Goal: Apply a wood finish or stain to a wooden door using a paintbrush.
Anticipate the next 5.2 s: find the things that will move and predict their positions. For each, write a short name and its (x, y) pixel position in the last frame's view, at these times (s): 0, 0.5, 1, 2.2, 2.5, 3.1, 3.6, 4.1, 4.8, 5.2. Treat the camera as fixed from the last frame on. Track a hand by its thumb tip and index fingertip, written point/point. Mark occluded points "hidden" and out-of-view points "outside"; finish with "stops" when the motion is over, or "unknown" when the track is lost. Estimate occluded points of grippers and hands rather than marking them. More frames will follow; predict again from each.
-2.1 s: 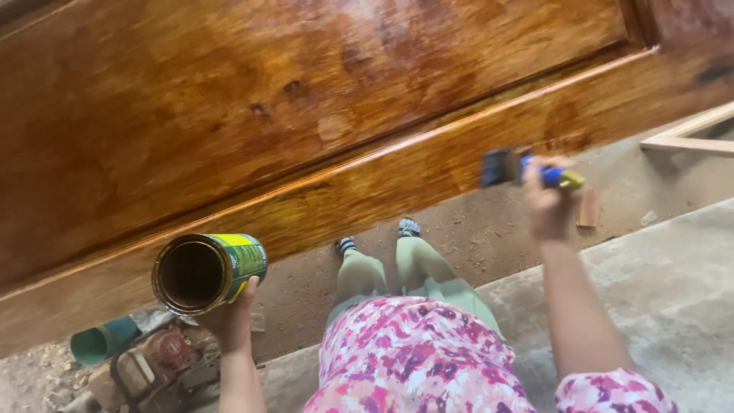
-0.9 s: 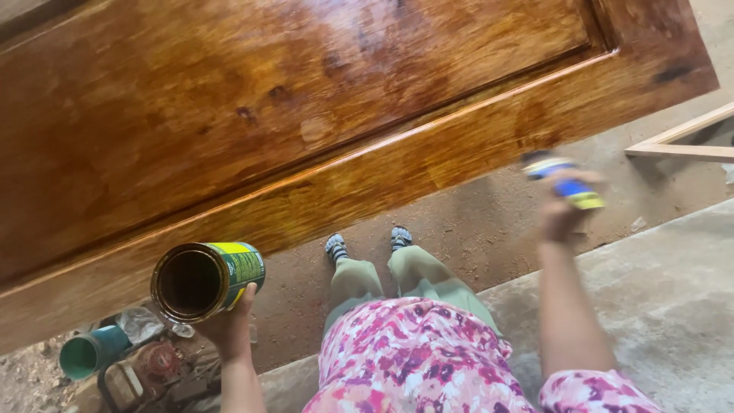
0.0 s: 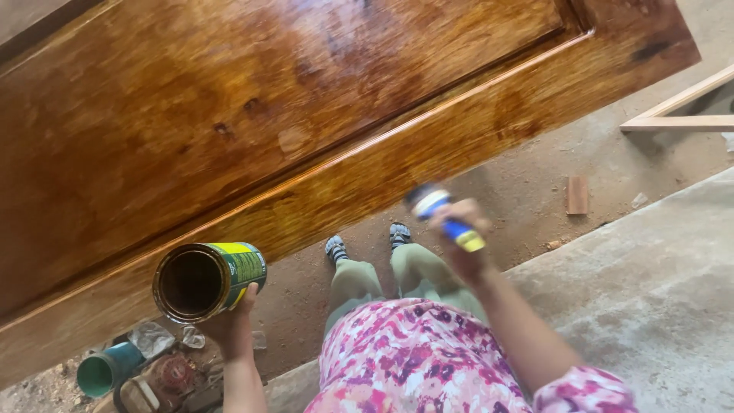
green and yellow varnish can: (208, 281) (217, 276) (217, 270) (218, 269) (214, 273) (224, 268) (224, 269) (226, 273) (143, 325) (75, 377)
blue and yellow handled paintbrush: (443, 216) (423, 224) (467, 202) (537, 181) (631, 124) (555, 142) (590, 119) (437, 158) (328, 171) (404, 157)
left hand: (253, 284)/(193, 268) (261, 278)/(205, 262) (263, 274)/(204, 258) (263, 273)/(202, 255) (260, 276)/(196, 259) (270, 274)/(212, 254) (271, 275)/(215, 256) (272, 278)/(215, 261) (193, 324)/(127, 316) (128, 370)/(57, 368)
right hand: (444, 210)/(456, 212) (420, 222)/(429, 223) (454, 206)/(463, 206) (537, 171)/(547, 182) (646, 110)/(646, 119) (565, 130)/(572, 138) (609, 104)/(608, 113) (442, 157)/(449, 161) (332, 159)/(341, 164) (394, 157)/(404, 157)

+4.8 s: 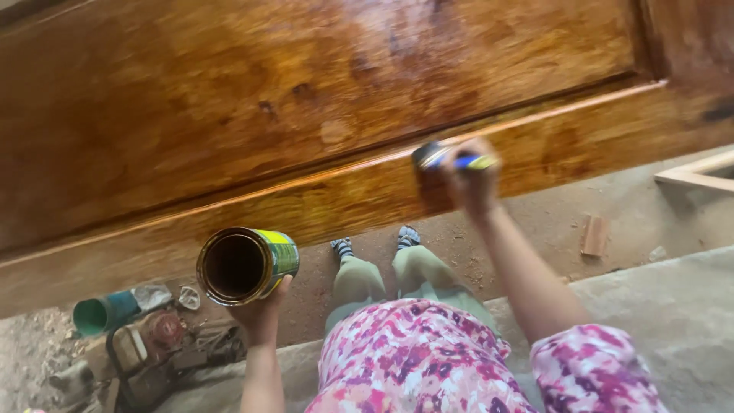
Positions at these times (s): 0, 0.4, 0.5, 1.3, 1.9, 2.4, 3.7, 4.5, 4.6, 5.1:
green and yellow varnish can: (247, 265) (174, 298) (159, 308) (126, 308) (115, 318) (110, 318) (111, 313) (105, 282) (107, 284) (111, 286)
blue and yellow handled paintbrush: (450, 159) (529, 163) (516, 169) (233, 258) (466, 183) (376, 236) (345, 230) (368, 204) (293, 214) (336, 207)
left hand: (290, 276)/(232, 253) (220, 304)/(160, 286) (206, 311)/(145, 295) (171, 320)/(124, 298) (162, 328)/(108, 304) (158, 328)/(111, 306) (159, 323)/(105, 301) (145, 306)/(92, 273) (149, 304)/(90, 272) (149, 306)/(66, 282)
right hand: (457, 149)/(465, 156) (518, 160)/(529, 162) (506, 170)/(518, 171) (225, 258)/(228, 257) (408, 204)/(410, 206) (370, 225)/(371, 228) (340, 216)/(345, 228) (358, 197)/(362, 202) (287, 216)/(285, 217) (326, 195)/(332, 196)

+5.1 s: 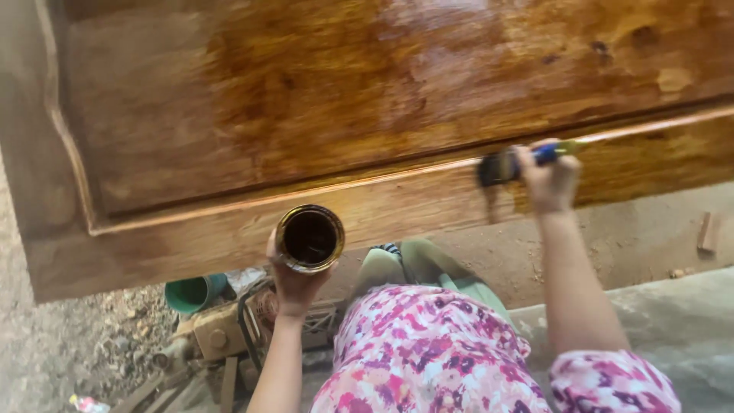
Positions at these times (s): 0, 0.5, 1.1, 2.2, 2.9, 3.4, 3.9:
green and yellow varnish can: (309, 239) (323, 233) (312, 240) (267, 237) (275, 232) (273, 238) (259, 245)
blue and yellow handled paintbrush: (523, 161) (382, 203) (311, 242) (280, 244) (381, 214) (438, 200) (544, 158)
left hand: (337, 260)/(276, 232) (346, 251)/(304, 224) (329, 256)/(281, 237) (279, 255)/(230, 225) (290, 255)/(238, 221) (299, 259)/(245, 229) (293, 268)/(252, 238)
right hand: (512, 147)/(519, 149) (370, 207)/(374, 199) (311, 255)/(308, 242) (268, 244)/(278, 239) (392, 208)/(400, 205) (456, 192)/(462, 193) (538, 153)/(541, 157)

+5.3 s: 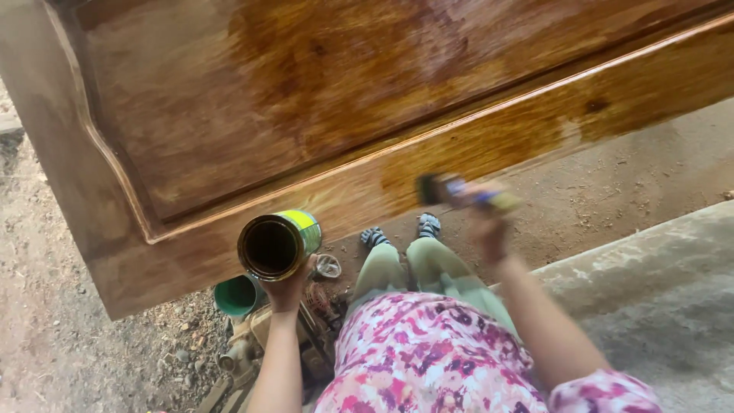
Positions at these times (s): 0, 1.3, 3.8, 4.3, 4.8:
green and yellow varnish can: (279, 244) (277, 241) (242, 264) stops
blue and yellow handled paintbrush: (464, 193) (679, 144) (569, 103) (394, 162) (425, 124)
left hand: (316, 258)/(279, 239) (307, 251)/(254, 238) (366, 45)/(375, 15) unknown
right hand: (471, 199)/(470, 197) (677, 142)/(676, 141) (561, 102)/(564, 103) (392, 156)/(393, 154) (424, 120)/(422, 120)

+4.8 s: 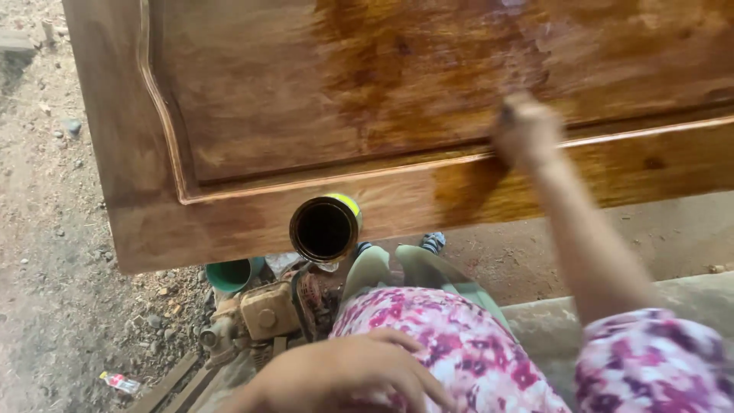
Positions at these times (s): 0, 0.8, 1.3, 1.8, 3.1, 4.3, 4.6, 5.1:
green and yellow varnish can: (325, 227) (325, 227) (325, 227) (325, 227) (291, 220) (276, 211) stops
blue and yellow handled paintbrush: (507, 118) (494, 120) (485, 162) (457, 184) (551, 235) (442, 182) (615, 168) (378, 200)
right hand: (507, 113)/(504, 114) (490, 118)/(498, 116) (494, 149)/(497, 149) (456, 192)/(451, 191) (546, 226)/(553, 231) (450, 173)/(455, 174) (623, 164)/(622, 160) (383, 196)/(386, 192)

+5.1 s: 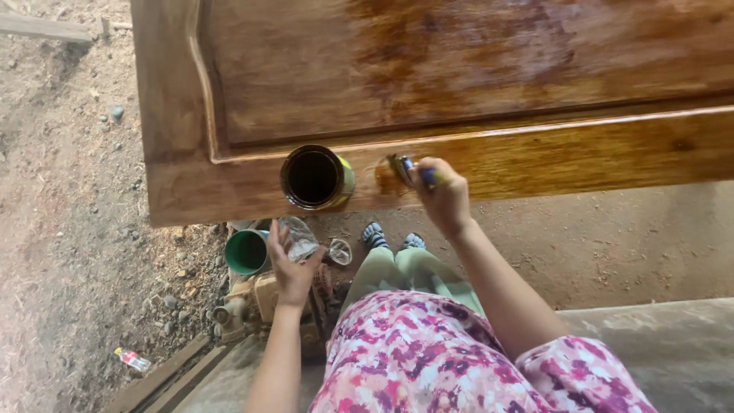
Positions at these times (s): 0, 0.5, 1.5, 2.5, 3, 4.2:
green and yellow varnish can: (317, 178) (313, 171) (315, 90) (286, 54) stops
blue and yellow handled paintbrush: (415, 173) (603, 172) (324, 87) (304, 45) (277, 40) (379, 172)
left hand: (324, 249)/(273, 222) (341, 208)/(273, 167) (350, 128)/(301, 79) (320, 56)/(312, 40) (296, 35)/(283, 29) (384, 165)/(379, 166)
right hand: (421, 169)/(424, 166) (602, 169)/(601, 172) (315, 87)/(324, 76) (305, 47)/(304, 26) (463, 130)/(472, 115) (541, 150)/(545, 145)

